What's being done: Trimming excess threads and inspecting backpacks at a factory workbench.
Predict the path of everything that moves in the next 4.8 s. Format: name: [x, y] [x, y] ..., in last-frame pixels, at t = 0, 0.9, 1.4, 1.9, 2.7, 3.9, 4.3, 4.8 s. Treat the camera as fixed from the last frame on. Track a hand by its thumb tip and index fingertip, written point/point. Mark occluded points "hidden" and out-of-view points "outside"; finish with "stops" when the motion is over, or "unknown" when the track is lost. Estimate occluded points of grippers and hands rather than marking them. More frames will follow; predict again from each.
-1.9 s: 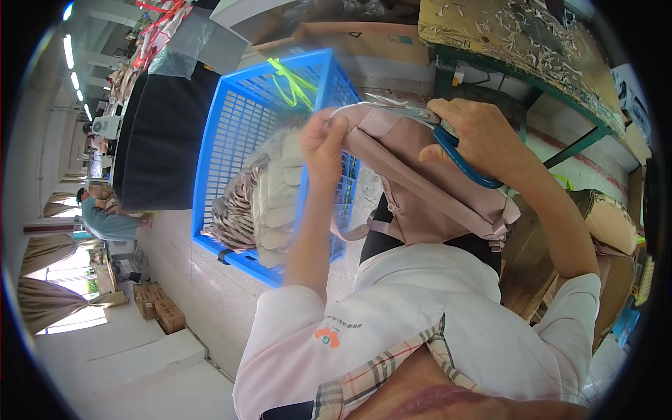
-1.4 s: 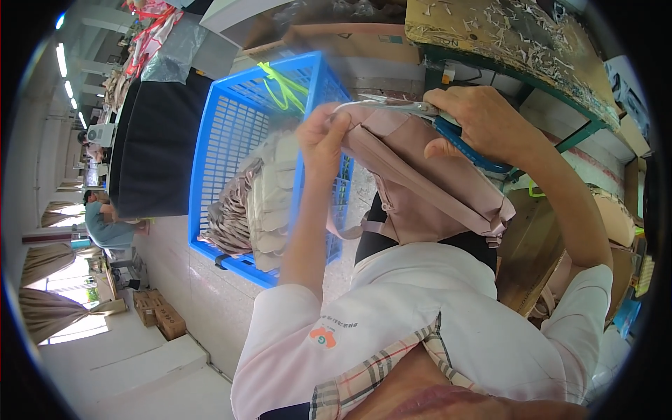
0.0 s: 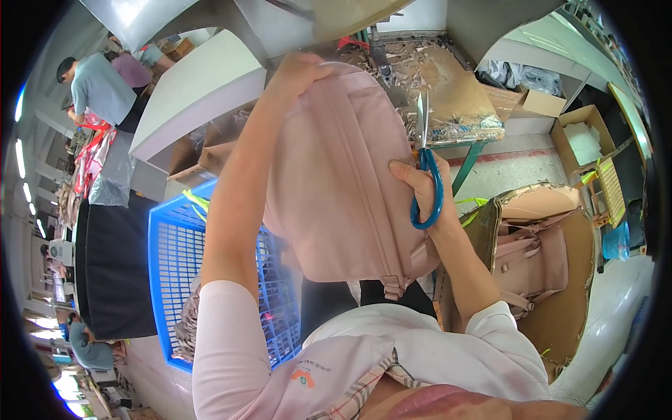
blue and orange handled scissors: [424, 155] [417, 222] [383, 239] [397, 226] [370, 230] [353, 235] [365, 233] [328, 220]
pink backpack panel with cream lining: [344, 178] [327, 207] [263, 210] [293, 289] [309, 286] [305, 292] [306, 293] [300, 290]
left hand: [330, 69]/[328, 70] [250, 191]/[261, 177] [215, 233]/[218, 218] [282, 270]/[285, 247] [267, 274]/[270, 255] [272, 291]/[276, 263] [276, 289]/[278, 262] [273, 274]/[270, 249]
right hand: [394, 168]/[402, 160] [378, 234]/[389, 204] [349, 251]/[367, 206] [367, 237]/[367, 194] [376, 269]/[367, 210] [358, 266]/[363, 223] [369, 258]/[376, 222] [332, 246]/[318, 228]

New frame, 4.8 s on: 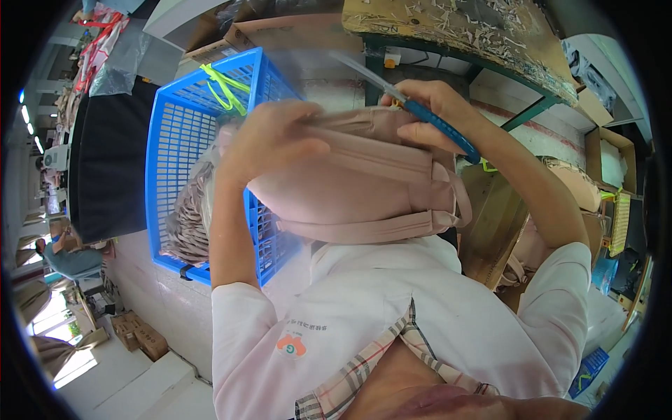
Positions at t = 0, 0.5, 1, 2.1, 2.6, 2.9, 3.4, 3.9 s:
blue and orange handled scissors: [407, 103] [429, 109] [449, 115] [434, 122] [427, 121] [410, 117] [410, 117] [398, 121]
left hand: [324, 151]/[323, 119] [273, 162]/[260, 155] [249, 152]/[244, 130] [237, 177]/[230, 157] [239, 181]/[229, 159] [240, 181]/[231, 158] stops
right hand: [405, 133]/[391, 108] [420, 144]/[406, 119] [447, 172]/[437, 109] [440, 165]/[449, 111] [428, 163]/[448, 118] [414, 159]/[432, 110] [414, 161]/[437, 112] [400, 163]/[426, 116]

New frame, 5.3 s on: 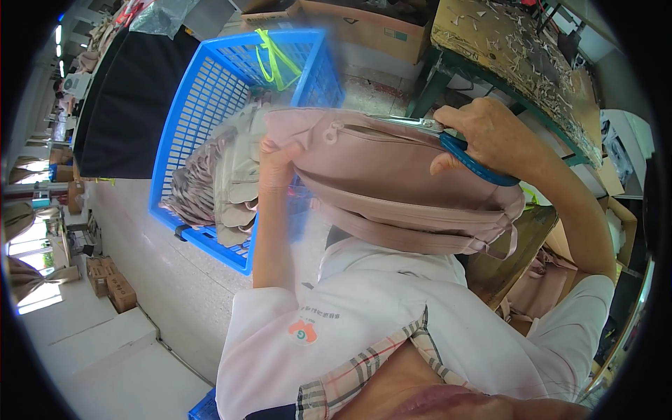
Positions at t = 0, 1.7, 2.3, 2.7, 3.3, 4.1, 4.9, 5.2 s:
blue and orange handled scissors: [439, 132] [431, 125] [449, 117] [440, 131] [430, 134] [420, 125] [492, 106] [498, 145]
pink backpack panel with cream lining: [394, 181] [408, 176] [403, 168] [403, 173] [398, 174] [407, 175] [397, 161] [313, 140]
left hand: [300, 149]/[296, 120] [333, 137]/[330, 114] [330, 121]/[335, 108] [337, 129]/[345, 116] [340, 127]/[345, 117] [358, 127]/[359, 122] [316, 120]/[311, 108] [220, 169]/[212, 161]
right hand: [435, 173]/[461, 134] [426, 155]/[440, 122] [439, 153]/[441, 118] [436, 181]/[437, 118] [422, 172]/[433, 128] [411, 159]/[424, 116] [475, 129]/[481, 103] [481, 165]/[474, 131]

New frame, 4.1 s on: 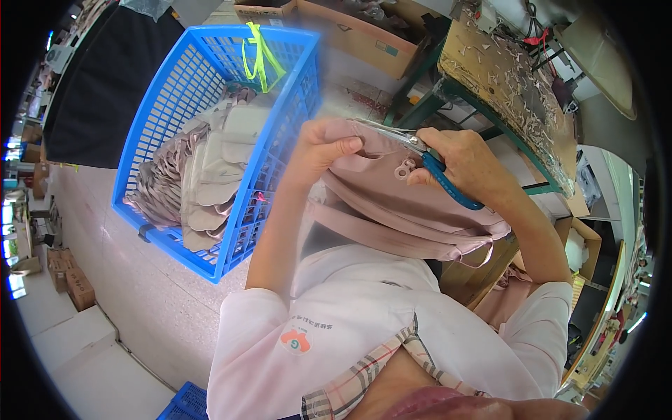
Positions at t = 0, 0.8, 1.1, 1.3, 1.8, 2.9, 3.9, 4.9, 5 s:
blue and orange handled scissors: [423, 150] [487, 138] [492, 177] [433, 166] [459, 219] [546, 191] [555, 175] [555, 198] [554, 195]
pink backpack panel with cream lining: [404, 197] [394, 182] [316, 153] [377, 168] [379, 163] [489, 136] [492, 129] [464, 131] [458, 130]
left hand: [361, 145]/[361, 138] [316, 131]/[310, 116] [213, 176]/[202, 166] [363, 214]/[363, 197] [333, 55]/[323, 42] [484, 21]/[471, 17] [481, 11]/[467, 6] [389, 9]/[375, 8] [378, 11]/[364, 11]
right hand: [411, 183]/[427, 142] [468, 158]/[476, 134] [477, 195]/[469, 160] [421, 189]/[405, 147] [443, 239]/[430, 199] [537, 197]/[533, 175] [544, 180]/[542, 161] [535, 193]/[549, 172] [536, 186]/[547, 170]

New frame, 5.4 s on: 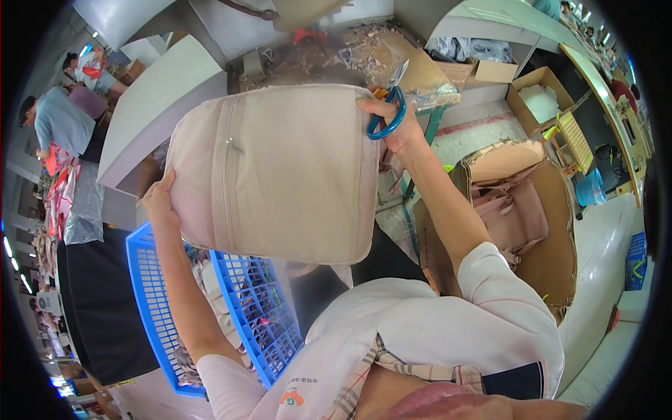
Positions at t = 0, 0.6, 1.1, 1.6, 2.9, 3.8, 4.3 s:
blue and orange handled scissors: [391, 97] [383, 77] [379, 95] [284, 114] [401, 91] [404, 69] [415, 73]
pink backpack panel with cream lining: [278, 173] [273, 159] [287, 179] [267, 231] [294, 156] [308, 148] [312, 147]
left hand: [172, 169]/[172, 176] [165, 160]/[167, 168] [196, 215]/[182, 210] [211, 241]/[197, 226] unknown
right hand: [363, 104]/[370, 90] [354, 85]/[362, 76] [348, 124]/[351, 87] [240, 130]/[243, 107] [379, 114]/[379, 90] [387, 95]/[383, 70] [400, 102]/[392, 75]

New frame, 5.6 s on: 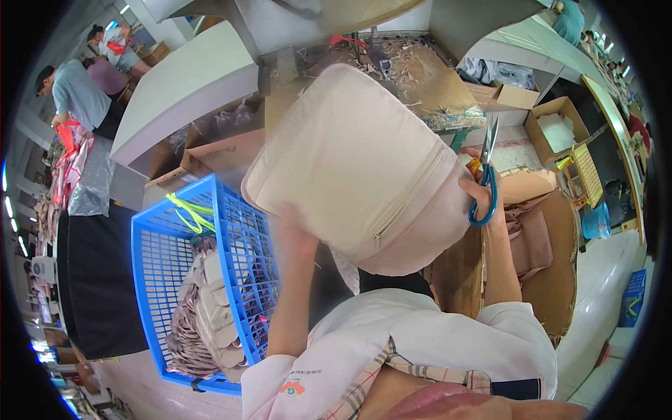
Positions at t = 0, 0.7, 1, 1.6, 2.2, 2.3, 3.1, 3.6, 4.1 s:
blue and orange handled scissors: [486, 170] [591, 229] [564, 227] [523, 224] [461, 246] [435, 245] [330, 193] [403, 221] [454, 249]
pink backpack panel with cream lining: [359, 173] [465, 232] [539, 256] hidden hidden hidden [512, 253] stops
pink backpack panel with cream lining: hidden hidden [209, 282] [216, 282] [215, 278] [205, 276] [212, 256] [329, 256] [352, 248]
left hand: [283, 203]/[294, 188] [394, 276]/[399, 268] [438, 290]/[435, 293] [227, 312]/[226, 311] [220, 287]/[219, 284] [181, 281]/[180, 277] [81, 242]/[92, 224] [255, 195]/[252, 181] [278, 192]/[278, 179]
right hand: [462, 182]/[469, 153] [562, 235]/[574, 206] [593, 231]/[602, 194] [520, 213]/[514, 207] [463, 229]/[457, 245] [430, 231]/[429, 241] [305, 229]/[299, 187] [386, 250]/[386, 219] [437, 277]/[445, 248]

